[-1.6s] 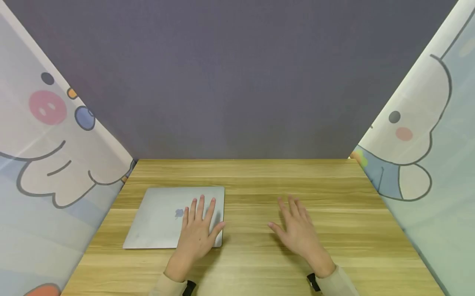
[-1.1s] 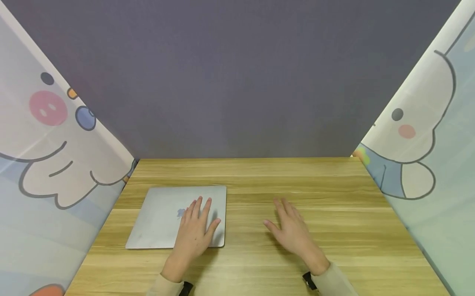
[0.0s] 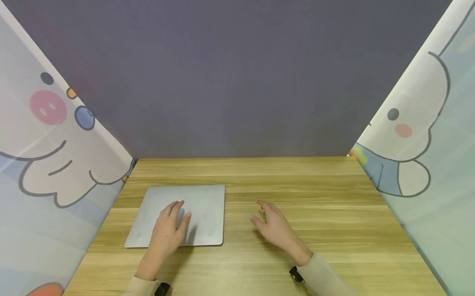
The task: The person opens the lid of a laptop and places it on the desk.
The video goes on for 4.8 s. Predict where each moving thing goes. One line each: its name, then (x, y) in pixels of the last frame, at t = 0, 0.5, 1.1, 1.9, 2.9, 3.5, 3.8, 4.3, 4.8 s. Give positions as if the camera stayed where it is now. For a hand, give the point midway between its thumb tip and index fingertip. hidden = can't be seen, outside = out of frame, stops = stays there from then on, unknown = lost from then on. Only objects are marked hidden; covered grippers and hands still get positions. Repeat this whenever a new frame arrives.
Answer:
left hand: (182, 212) (169, 213) (156, 212) (145, 212) (137, 213) stops
right hand: (254, 212) (244, 212) (237, 212) (230, 210) (221, 209) (219, 210) (219, 211) (219, 212) (221, 215)

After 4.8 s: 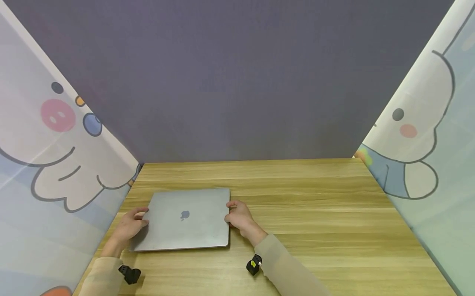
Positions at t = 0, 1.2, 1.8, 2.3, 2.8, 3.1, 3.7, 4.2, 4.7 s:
silver laptop: (185, 217) (201, 216) (209, 214) (219, 213) (228, 212) (236, 211) (248, 212) (256, 214) (255, 215)
left hand: (141, 218) (154, 219) (164, 217) (174, 214) (184, 213) (191, 213) (204, 213) (213, 215) (214, 217)
right hand: (224, 218) (241, 212) (250, 209) (260, 208) (271, 207) (279, 206) (291, 208) (299, 210) (298, 212)

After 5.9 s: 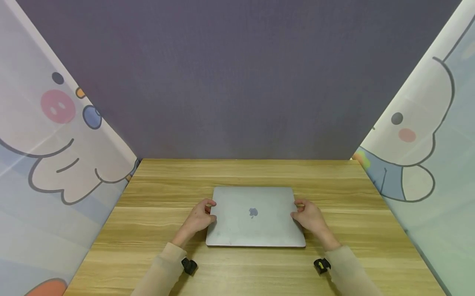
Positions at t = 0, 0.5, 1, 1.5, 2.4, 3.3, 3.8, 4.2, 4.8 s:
left hand: (213, 216) (213, 214) (213, 215) (212, 215) (212, 218) (213, 222) (213, 228) stops
right hand: (296, 213) (295, 212) (294, 211) (293, 210) (291, 212) (273, 224) (265, 230) (258, 237) (255, 240)

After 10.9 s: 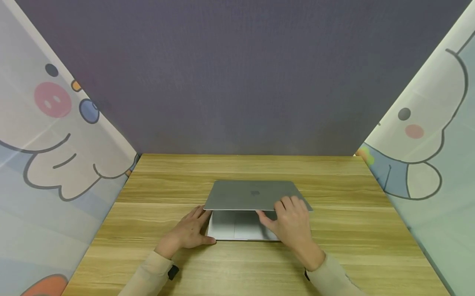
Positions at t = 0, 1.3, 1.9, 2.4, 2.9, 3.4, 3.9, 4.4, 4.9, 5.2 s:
silver laptop: (256, 206) (255, 206) (256, 206) (256, 205) (256, 203) (256, 202) (256, 199) (256, 197) stops
right hand: (270, 215) (268, 199) (268, 192) (268, 183) (268, 177) (268, 172) (267, 165) (267, 160) (266, 155) (266, 153)

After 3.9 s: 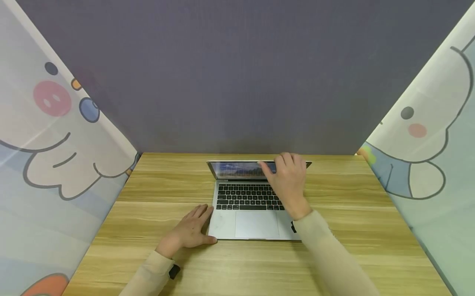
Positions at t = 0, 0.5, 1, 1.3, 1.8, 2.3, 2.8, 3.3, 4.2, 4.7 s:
silver laptop: (257, 198) (257, 196) (257, 195) (257, 194) (258, 192) (258, 191) (258, 189) stops
right hand: (268, 164) (268, 160) (267, 155) (267, 152) (267, 147) (267, 145) (268, 142) stops

